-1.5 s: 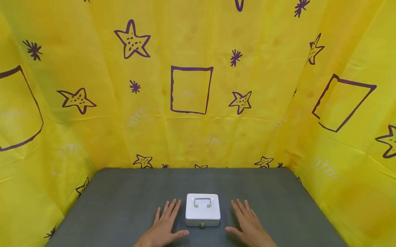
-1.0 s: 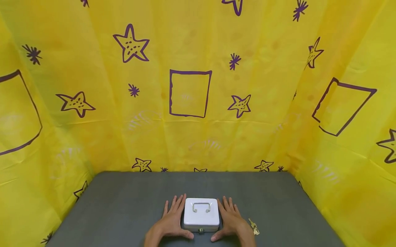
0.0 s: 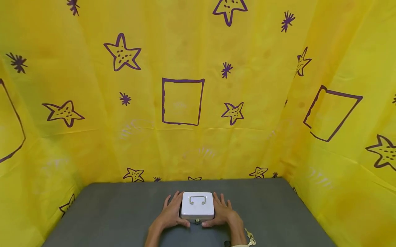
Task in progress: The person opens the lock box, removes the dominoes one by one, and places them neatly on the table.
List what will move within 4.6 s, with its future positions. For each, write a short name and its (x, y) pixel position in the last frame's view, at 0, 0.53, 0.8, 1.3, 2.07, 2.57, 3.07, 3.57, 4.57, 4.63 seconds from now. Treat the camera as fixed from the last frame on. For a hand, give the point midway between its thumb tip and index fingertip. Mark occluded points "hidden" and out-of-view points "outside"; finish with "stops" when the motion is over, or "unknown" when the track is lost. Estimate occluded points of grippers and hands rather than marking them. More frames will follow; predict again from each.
left hand: (187, 211) (188, 211) (188, 209) (188, 207) (189, 202) stops
right hand: (203, 211) (204, 211) (204, 211) (205, 209) (205, 207) (218, 210) (248, 230) (251, 236) (249, 231) (248, 231)

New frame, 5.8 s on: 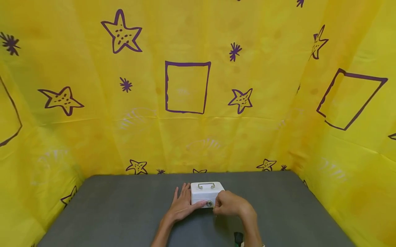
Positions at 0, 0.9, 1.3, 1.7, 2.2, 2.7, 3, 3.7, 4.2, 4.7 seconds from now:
right hand: (218, 215) (210, 216) (208, 209) (207, 205) (211, 215) (211, 212) (212, 210) (210, 208) stops

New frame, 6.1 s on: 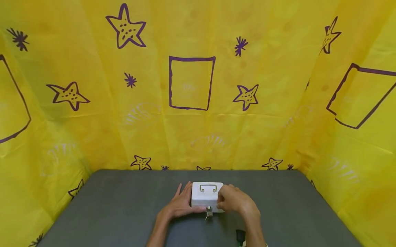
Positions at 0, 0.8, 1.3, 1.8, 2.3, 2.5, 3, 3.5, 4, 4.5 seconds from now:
small keys on a ring: (209, 213) (207, 222) stops
right hand: (218, 211) (218, 207) (219, 203) (218, 204) (216, 204) (216, 204) (217, 196) (218, 188) (219, 177) (221, 177)

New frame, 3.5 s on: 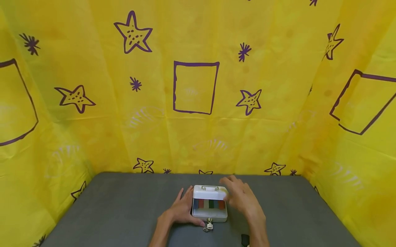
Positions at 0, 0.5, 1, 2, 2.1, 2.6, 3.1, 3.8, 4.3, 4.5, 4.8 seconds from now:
orange domino: (222, 204) (222, 204) (222, 204) (222, 204) (220, 204) (220, 203) (220, 203) (221, 204) (225, 194) (227, 191) (234, 191)
right hand: (220, 192) (222, 181) (224, 181) (219, 204) (218, 206) (218, 207) (220, 209) (219, 209) (222, 198) (224, 195) (230, 194)

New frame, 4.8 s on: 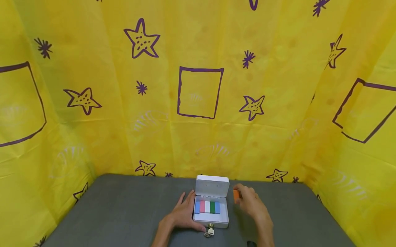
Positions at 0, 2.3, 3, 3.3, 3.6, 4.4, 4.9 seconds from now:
orange domino: (236, 196) (249, 215) stops
right hand: (232, 198) (248, 219) (247, 220) (244, 220) (244, 215) (221, 206) (218, 212)

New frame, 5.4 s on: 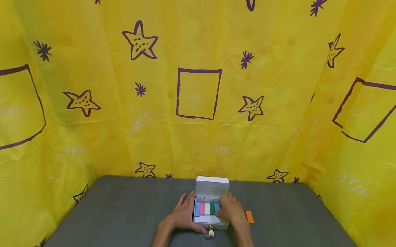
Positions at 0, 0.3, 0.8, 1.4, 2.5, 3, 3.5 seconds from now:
light blue domino: (217, 208) (217, 209) (214, 211) (214, 212) (234, 193) (238, 195) (241, 196)
right hand: (217, 214) (218, 216) (218, 216) (218, 216) (233, 201) (241, 204) (241, 199)

